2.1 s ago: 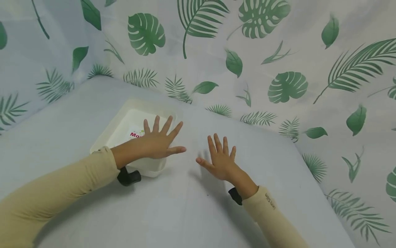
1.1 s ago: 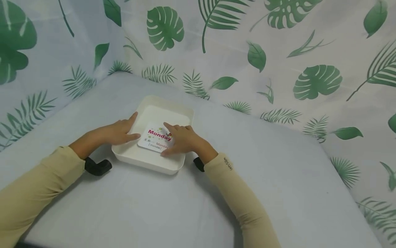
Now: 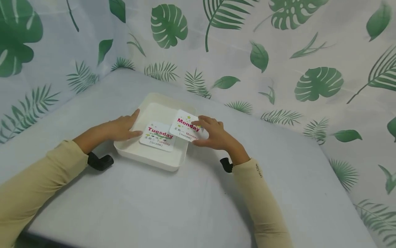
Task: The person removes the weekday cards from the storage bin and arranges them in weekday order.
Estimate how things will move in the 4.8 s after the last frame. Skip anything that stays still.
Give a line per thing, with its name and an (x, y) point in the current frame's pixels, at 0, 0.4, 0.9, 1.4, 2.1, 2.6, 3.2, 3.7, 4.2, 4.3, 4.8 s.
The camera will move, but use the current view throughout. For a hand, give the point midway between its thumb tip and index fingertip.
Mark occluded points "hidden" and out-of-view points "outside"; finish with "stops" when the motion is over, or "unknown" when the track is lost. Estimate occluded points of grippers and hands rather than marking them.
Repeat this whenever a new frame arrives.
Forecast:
Monday flashcard: (187, 126) (204, 131) (205, 134) stops
Tuesday flashcard: (158, 136) (158, 136) (158, 136) (158, 136) (158, 136) (158, 136) (158, 134) (159, 132) (172, 121) (179, 122) (201, 132)
right hand: (199, 134) (214, 137) (215, 139) (214, 139) (198, 129) (174, 133) (172, 134) (174, 132) (186, 128) (192, 129) (213, 139)

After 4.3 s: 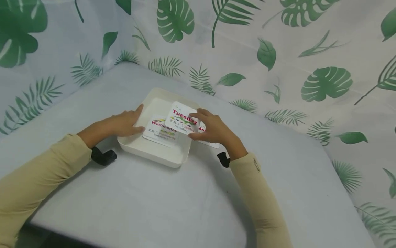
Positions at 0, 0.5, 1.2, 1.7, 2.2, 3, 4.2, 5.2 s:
Tuesday flashcard: (183, 118) (205, 129) (238, 140) (236, 143) stops
Wednesday flashcard: (161, 131) (161, 131) (161, 131) (161, 131) (161, 131) (161, 131) (169, 123) (195, 122)
right hand: (196, 126) (216, 137) (248, 147) (245, 151) (243, 147) (175, 129) (182, 125) (207, 131)

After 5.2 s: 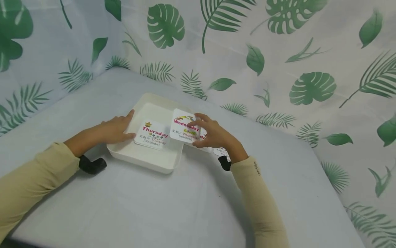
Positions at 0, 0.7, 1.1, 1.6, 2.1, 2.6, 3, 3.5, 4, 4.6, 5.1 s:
Wednesday flashcard: (186, 127) (240, 150) (249, 156) (250, 158) stops
Thursday flashcard: (152, 135) (152, 135) (152, 135) (152, 135) (152, 135) (152, 135) (152, 135) (152, 135) (156, 131) (200, 140) (194, 161)
right hand: (198, 135) (248, 153) (257, 162) (259, 164) (264, 164) (233, 144) (169, 130) (163, 132) (167, 130) (208, 144) (204, 165)

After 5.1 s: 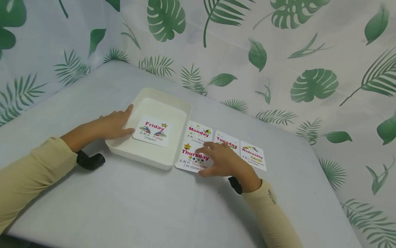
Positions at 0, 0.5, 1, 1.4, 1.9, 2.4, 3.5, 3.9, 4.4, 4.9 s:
Friday flashcard: (153, 130) (153, 130) (153, 130) (153, 130) (153, 130) (153, 130) (153, 130) (149, 132) (151, 128) (176, 133)
right hand: (204, 162) (201, 165) (203, 166) (202, 166) (202, 167) (200, 156) (162, 131) (159, 134) (162, 132) (190, 140)

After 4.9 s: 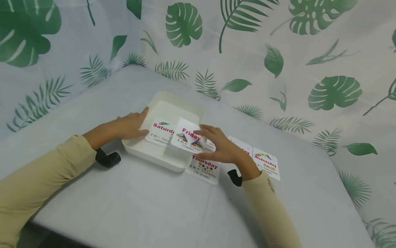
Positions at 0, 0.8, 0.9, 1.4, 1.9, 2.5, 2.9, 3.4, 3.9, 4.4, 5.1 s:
Friday flashcard: (189, 136) (239, 172) (241, 174) (239, 179) (239, 180) (240, 181) (244, 180) stops
right hand: (202, 144) (250, 175) (252, 177) (249, 184) (248, 186) (248, 185) (232, 157) (175, 134) (174, 135) stops

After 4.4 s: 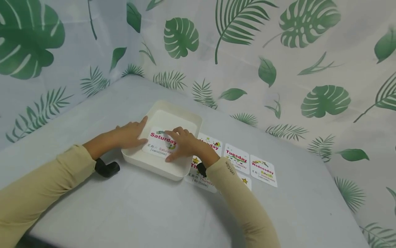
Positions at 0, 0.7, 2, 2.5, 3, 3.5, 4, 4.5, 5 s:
Saturday flashcard: (162, 143) (162, 143) (221, 158) (266, 195) (269, 199) stops
right hand: (172, 145) (171, 146) (231, 168) (277, 203) (278, 208) (278, 209) (278, 209) (278, 208) (263, 180)

